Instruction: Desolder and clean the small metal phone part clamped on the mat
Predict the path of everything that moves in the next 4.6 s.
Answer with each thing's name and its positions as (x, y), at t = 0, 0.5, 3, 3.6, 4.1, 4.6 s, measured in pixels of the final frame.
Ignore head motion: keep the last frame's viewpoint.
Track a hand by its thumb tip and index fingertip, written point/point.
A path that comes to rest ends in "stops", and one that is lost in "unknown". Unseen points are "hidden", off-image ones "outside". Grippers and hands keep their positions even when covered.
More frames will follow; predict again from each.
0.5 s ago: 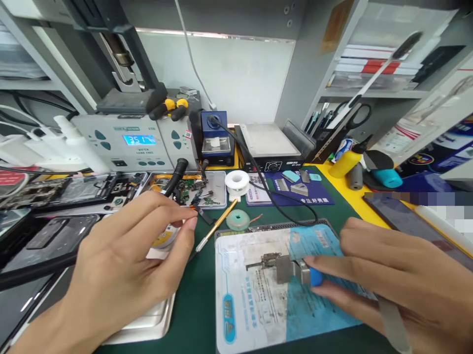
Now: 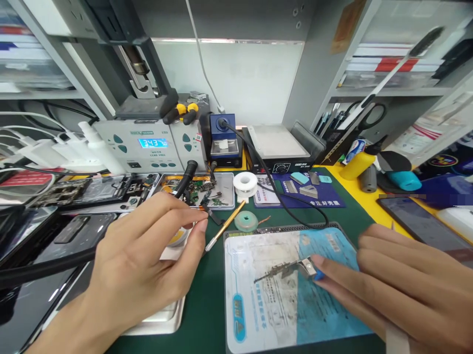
silver tweezers: hidden (389, 341) (373, 294) (372, 285) stops
left hand: (198, 220)/(204, 223) (197, 222)/(204, 223) (213, 237)/(216, 241) (211, 240)/(215, 241) (209, 236)/(212, 239) (211, 235)/(215, 240)

